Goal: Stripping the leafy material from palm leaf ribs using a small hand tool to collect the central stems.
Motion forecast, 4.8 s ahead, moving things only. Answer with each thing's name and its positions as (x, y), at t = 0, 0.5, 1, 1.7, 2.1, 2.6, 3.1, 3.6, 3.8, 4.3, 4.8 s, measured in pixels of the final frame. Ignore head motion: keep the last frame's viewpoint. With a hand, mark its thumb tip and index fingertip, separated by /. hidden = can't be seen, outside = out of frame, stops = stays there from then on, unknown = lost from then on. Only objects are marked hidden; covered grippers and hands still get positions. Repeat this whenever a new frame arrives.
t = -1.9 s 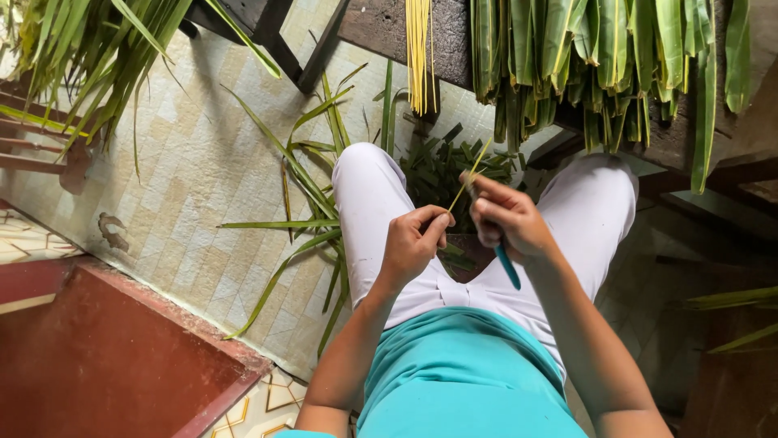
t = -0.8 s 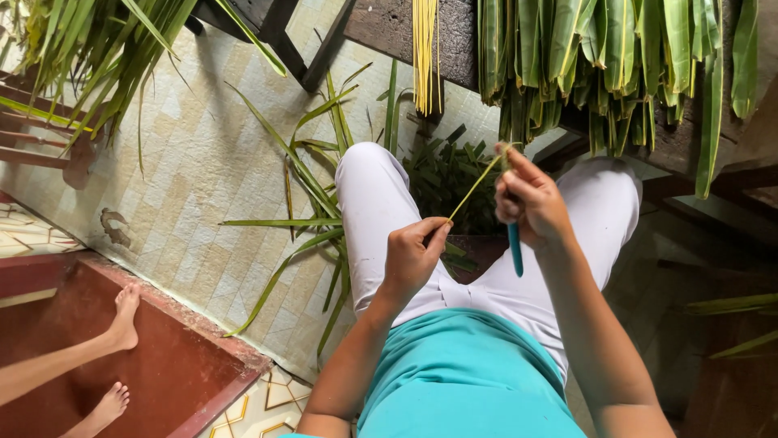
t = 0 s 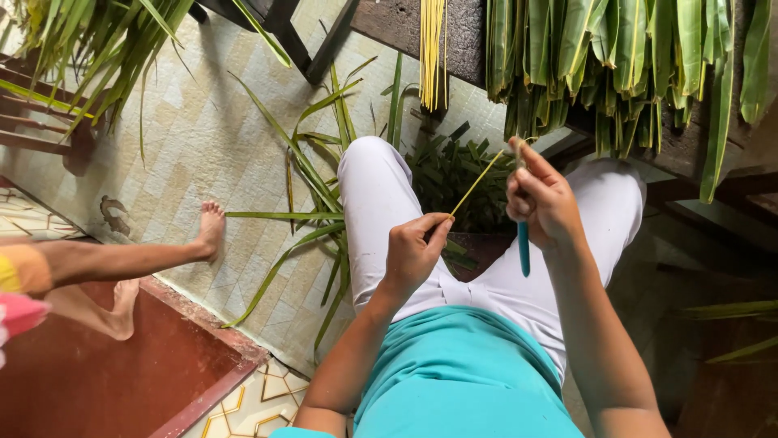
small knife with teal handle: (521, 225) (501, 242) (482, 262) (525, 220) (484, 255) (525, 216) (489, 256) (518, 238) (488, 257) (519, 223) (509, 234)
thin yellow palm rib: (478, 181) (482, 180) (478, 176) (478, 191) (484, 174) (476, 185) (489, 172) (482, 178) (496, 171) (487, 179) (489, 176)
left hand: (450, 221)/(454, 220) (455, 219)/(461, 216) (449, 216)/(455, 212) (446, 231)/(453, 228) (454, 216)/(461, 212) (448, 225)/(455, 225) (457, 213)/(466, 211) (452, 218)/(459, 217) (462, 211)/(469, 205) (459, 218)/(463, 214) (457, 215)/(464, 211)
right hand: (521, 171)/(519, 136) (491, 193)/(482, 167) (465, 225)/(458, 192) (524, 170)/(516, 142) (472, 217)/(462, 191) (529, 164)/(525, 134) (478, 214)/(470, 186) (510, 188)/(509, 151) (477, 220)/(472, 188) (518, 168)/(511, 140) (504, 183)/(498, 154)

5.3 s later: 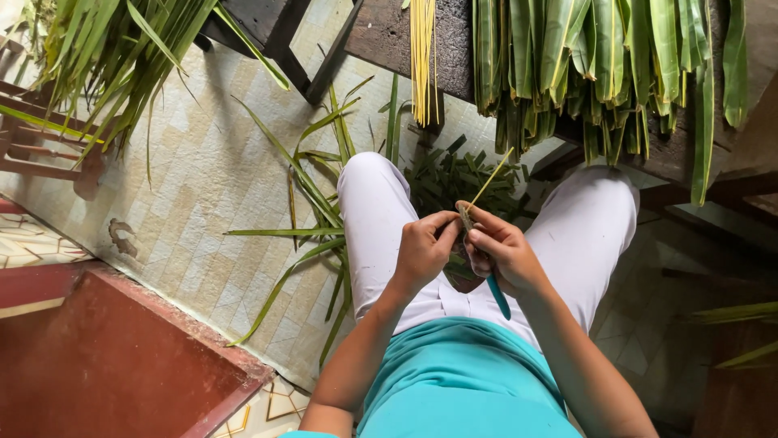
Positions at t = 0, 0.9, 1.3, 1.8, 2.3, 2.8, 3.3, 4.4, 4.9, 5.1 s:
small knife with teal handle: (487, 270) (490, 270) (511, 254) (506, 261) (500, 264) (488, 266) stops
thin yellow palm rib: (486, 183) (494, 189) (488, 208) (486, 208) (485, 210) (480, 207) (479, 205) (484, 204) (488, 196) (484, 198)
left hand: (457, 222)/(466, 221) (463, 228)/(471, 220) (458, 243)/(466, 237) (457, 244)/(464, 238) (456, 242)/(465, 237) (450, 238)/(458, 233) (450, 240)/(459, 235) (456, 239)/(464, 234) stops
right hand: (473, 232)/(467, 202) (477, 234)/(477, 199) (507, 211)/(502, 185) (499, 217)/(496, 188) (493, 223)/(490, 192) (476, 227)/(472, 198) (476, 226)/(471, 197) stops

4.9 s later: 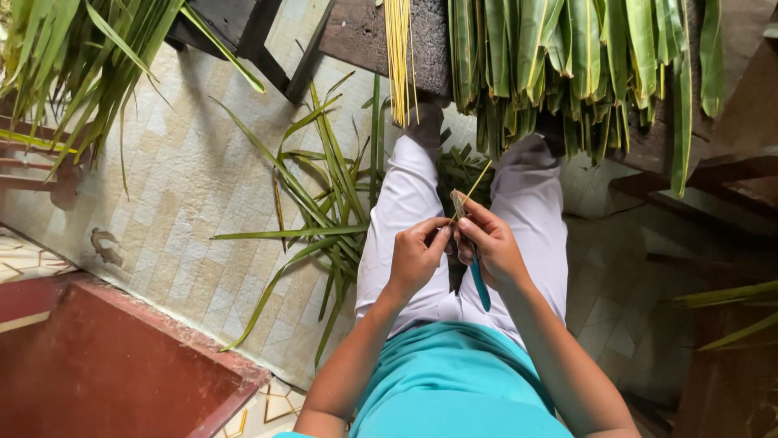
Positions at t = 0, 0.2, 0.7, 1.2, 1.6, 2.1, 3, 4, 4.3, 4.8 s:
small knife with teal handle: (473, 260) (471, 258) (490, 255) (501, 238) (468, 265) (487, 248) (467, 258) (461, 270) (462, 270) (485, 250)
thin yellow palm rib: (473, 187) (469, 189) (464, 192) (472, 199) (467, 186) (462, 203) (447, 204) (455, 199) (457, 197) (454, 191)
left hand: (447, 230)/(455, 224) (444, 229)/(450, 224) (440, 228)/(447, 224) (445, 236)/(450, 232) (440, 228)/(446, 222) (436, 239)/(443, 235) (423, 239)/(431, 234) (430, 239)/(437, 232) (430, 236)/(437, 229) (431, 230)/(436, 225)
right hand: (462, 221)/(459, 193) (460, 220)/(456, 195) (480, 206)/(479, 176) (503, 187)/(500, 161) (456, 225)/(451, 195) (482, 201)/(471, 179) (457, 216)/(446, 192) (448, 231)/(439, 206) (447, 233)/(438, 209) (476, 204)/(471, 178)

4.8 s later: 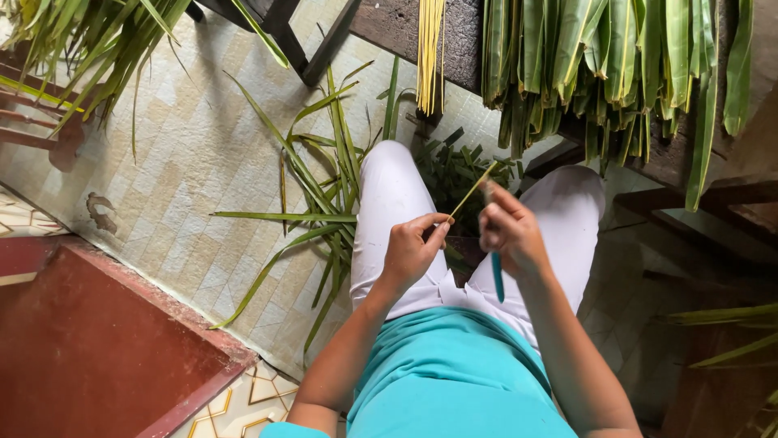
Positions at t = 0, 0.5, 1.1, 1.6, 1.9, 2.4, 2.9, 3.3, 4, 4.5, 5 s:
small knife with teal handle: (495, 252) (502, 243) (497, 249) (480, 267) (521, 236) (507, 243) (498, 250) (477, 240) stops
thin yellow palm rib: (472, 190) (475, 203) (474, 199) (473, 190) (465, 198) (471, 206) (356, 196) (414, 59) (425, 27) hidden hidden
left hand: (445, 227)/(451, 222) (446, 236)/(452, 231) (443, 233)/(447, 227) (444, 225)/(450, 222) (435, 234)/(446, 231) (439, 235)/(447, 230) (435, 212)/(437, 213) (469, 180)/(439, 145) (421, 71)/(419, 54) (489, 69)/(483, 58) (482, 71)/(478, 60)
right hand: (491, 206)/(488, 180) (506, 192)/(504, 167) (496, 202)/(494, 175) (470, 223)/(467, 194) (524, 184)/(523, 154) (508, 194)/(506, 165) (471, 226)/(475, 218) (473, 203)/(474, 205) (467, 206)/(466, 198) stops

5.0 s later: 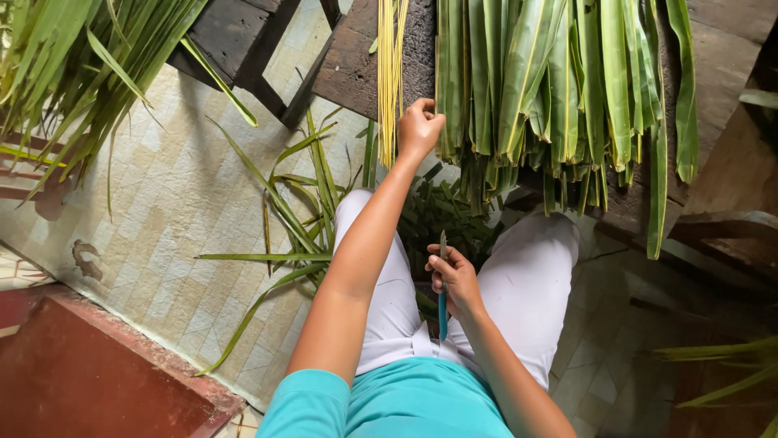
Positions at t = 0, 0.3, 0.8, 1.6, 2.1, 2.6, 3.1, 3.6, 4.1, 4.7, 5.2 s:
small knife with teal handle: (442, 290) (444, 290) (446, 288) (445, 288) (449, 279) (438, 282) (425, 297) (421, 308) (433, 311) (422, 299) (447, 276)
long green palm leaf: (525, 67) (525, 67) (525, 67) (520, 59) (461, 60) (396, 150) (413, 168) (409, 181) (416, 179) (419, 182) (413, 189)
left hand: (442, 119)/(439, 106) (423, 100)/(427, 92) (534, 60)/(536, 27) (514, 86)/(496, 49) (449, 84)/(454, 67) (397, 236)/(401, 221) (384, 262)/(393, 260) (385, 268)/(390, 277) (389, 265)/(395, 282) (388, 271)/(400, 291) (391, 302)/(402, 316)
right hand: (431, 257)/(430, 248) (433, 257)/(432, 247) (437, 258)/(434, 247) (437, 257)/(432, 246) (437, 254)/(433, 234) (427, 247)/(418, 222) (412, 263)/(409, 227) (402, 284)/(394, 246) (416, 282)/(403, 253) (409, 280)/(402, 249) (437, 245)/(435, 213)

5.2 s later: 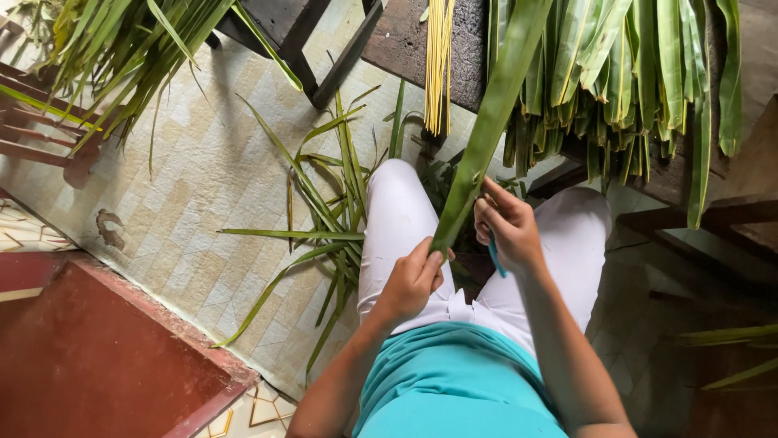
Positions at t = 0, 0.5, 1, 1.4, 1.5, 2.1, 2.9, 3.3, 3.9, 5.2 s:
small knife with teal handle: (490, 234) (483, 261) (509, 227) (485, 233) (479, 235) (476, 232) (459, 240) (490, 220) (487, 226) (493, 224)
long green palm leaf: (492, 116) (520, 118) (526, 130) (524, 135) (518, 133) (503, 138) (481, 144) (509, 140) (505, 145) (516, 142)
left hand: (439, 252)/(448, 267) (434, 250)/(443, 252) (421, 284)/(429, 283) (449, 257)/(440, 210) (455, 244)/(446, 204) (430, 237)/(429, 218) (448, 250)/(438, 194) (436, 253)/(438, 210) (435, 260)/(441, 213) (442, 246)/(445, 221)
right hand: (481, 204)/(481, 172) (473, 224)/(467, 205) (504, 186)/(508, 172) (479, 203)/(485, 179) (472, 208)/(474, 184) (467, 204)/(469, 179) (447, 220)/(453, 191) (479, 193)/(487, 165) (478, 195)/(485, 166) (486, 190)/(493, 162)

